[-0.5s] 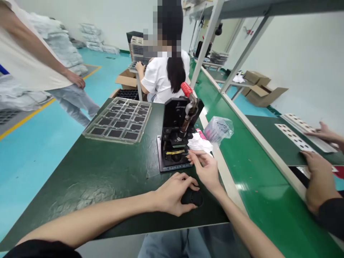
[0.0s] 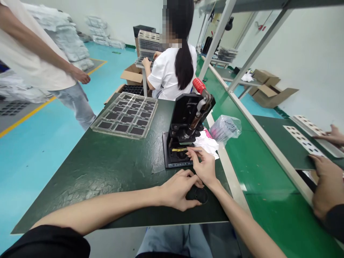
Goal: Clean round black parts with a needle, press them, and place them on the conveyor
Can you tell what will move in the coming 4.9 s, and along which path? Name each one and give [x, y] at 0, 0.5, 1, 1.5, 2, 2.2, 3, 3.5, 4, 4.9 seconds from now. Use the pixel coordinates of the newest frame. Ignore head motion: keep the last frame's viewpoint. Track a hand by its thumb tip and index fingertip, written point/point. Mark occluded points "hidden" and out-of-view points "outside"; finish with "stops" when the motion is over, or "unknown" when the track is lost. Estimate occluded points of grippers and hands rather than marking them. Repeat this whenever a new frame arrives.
thin metal needle: [192, 149] [222, 191] [222, 186] [196, 149] [193, 147] [194, 147] [222, 174] [216, 190] [214, 186] [219, 188]
right hand: [192, 150]/[188, 150] [221, 187]/[218, 194] [219, 183]/[216, 189] [193, 149]/[190, 150] [189, 147]/[188, 149] [189, 147]/[188, 149] [214, 171]/[214, 178] [209, 188]/[207, 191] [210, 186]/[209, 192] [217, 194]/[210, 184]

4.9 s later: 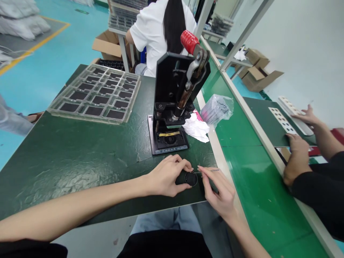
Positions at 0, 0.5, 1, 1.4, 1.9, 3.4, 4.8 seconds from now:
round black plastic shell: [190, 179] [190, 179] [191, 179] [192, 179] [176, 139] [169, 140] [170, 139]
thin metal needle: [207, 171] [206, 171] [203, 171] [209, 169] [215, 159] [212, 161] [178, 137]
left hand: [189, 188]/[191, 171] [189, 188]/[191, 171] [189, 187]/[191, 171] [188, 187]/[191, 173] [178, 148]/[176, 140] [169, 143]/[168, 137] [157, 152]/[164, 140]
right hand: [205, 176]/[199, 168] [204, 177]/[198, 168] [199, 173]/[198, 175] [203, 169]/[202, 174] [211, 161]/[203, 159] [208, 161]/[200, 162] [169, 144]/[174, 135]

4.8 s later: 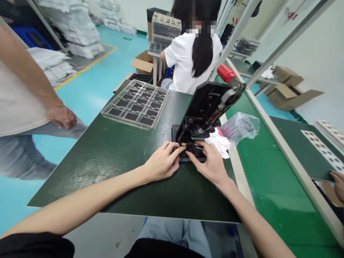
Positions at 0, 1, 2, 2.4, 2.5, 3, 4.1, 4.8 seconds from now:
round black plastic shell: [191, 148] [193, 149] [189, 149] [198, 145] [199, 154] [190, 152] [193, 151] [195, 150]
thin metal needle: [199, 147] [204, 149] [200, 146] [206, 144] [207, 155] [201, 149] [204, 151] [207, 157]
right hand: [190, 153]/[195, 144] [190, 153]/[199, 150] [193, 146]/[198, 147] [200, 146]/[204, 150] [204, 153]/[208, 158] [195, 147]/[201, 154] [197, 158]/[200, 150] [197, 156]/[200, 150]

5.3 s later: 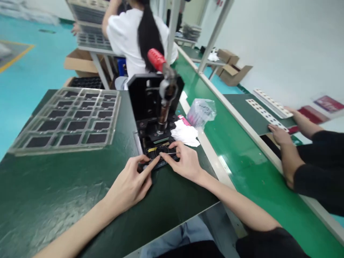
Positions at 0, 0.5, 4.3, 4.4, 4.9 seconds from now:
round black plastic shell: [163, 152] [185, 177] [192, 198] [191, 196] [189, 190]
thin metal needle: [171, 153] [192, 173] [247, 188] stops
metal tweezers: hidden hidden outside [341, 223] [274, 226]
orange stick: hidden hidden outside outside [270, 222]
left hand: [149, 172]/[159, 157] [154, 178]/[165, 166] [197, 200]/[202, 190] [197, 200]/[201, 189] [193, 193]/[194, 184]
right hand: [162, 154]/[170, 148] [181, 174]/[186, 171] outside outside/[338, 228] [285, 234]/[281, 237]

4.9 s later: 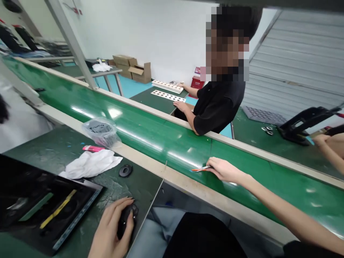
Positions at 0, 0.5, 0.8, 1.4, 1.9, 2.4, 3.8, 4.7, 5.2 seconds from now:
round black plastic shell: [129, 216] [131, 219] [130, 218] [133, 219] [133, 219] [133, 218] [134, 216] [123, 222] [122, 224]
metal tweezers: [203, 168] [171, 119] [171, 118] [173, 212] [155, 209] [144, 210] [143, 209] [144, 189] [144, 190]
orange stick: [199, 170] [169, 118] [168, 121] [149, 137] [149, 137] hidden hidden hidden hidden
left hand: [133, 215]/[133, 204] [132, 216]/[136, 206] [133, 217]/[139, 207] [139, 229]/[132, 203] [139, 231]/[134, 207] [137, 228]/[130, 207] [136, 225]/[128, 209] [116, 230]/[117, 206] [115, 232]/[117, 206]
right hand: [208, 168]/[209, 171] [170, 125]/[173, 120] [172, 120]/[174, 119] [172, 217]/[166, 213] [155, 209]/[148, 212] [149, 206]/[144, 209] [149, 208]/[144, 209] [145, 193]/[144, 193] [146, 194]/[145, 194]

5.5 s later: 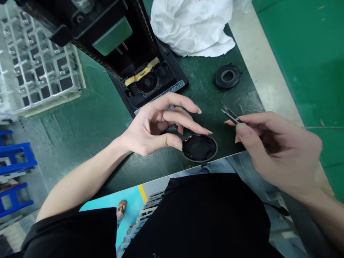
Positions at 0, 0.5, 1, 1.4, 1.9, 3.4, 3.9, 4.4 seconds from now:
round black plastic shell: [199, 148] [199, 149] [201, 139] [190, 137] hidden [198, 133] [200, 136] [200, 136]
metal tweezers: [237, 120] [235, 120] [241, 123] [263, 118] [240, 118] [225, 136] [214, 141] [210, 140]
left hand: [190, 151]/[199, 114] [191, 152]/[199, 116] [202, 151]/[206, 125] [179, 141]/[189, 101] unknown
right hand: [236, 130]/[232, 128] [235, 129]/[231, 128] [242, 131]/[239, 130] [257, 129]/[255, 118] [238, 135]/[236, 126] [226, 139]/[221, 137] [223, 146]/[218, 143] [223, 143]/[214, 142]

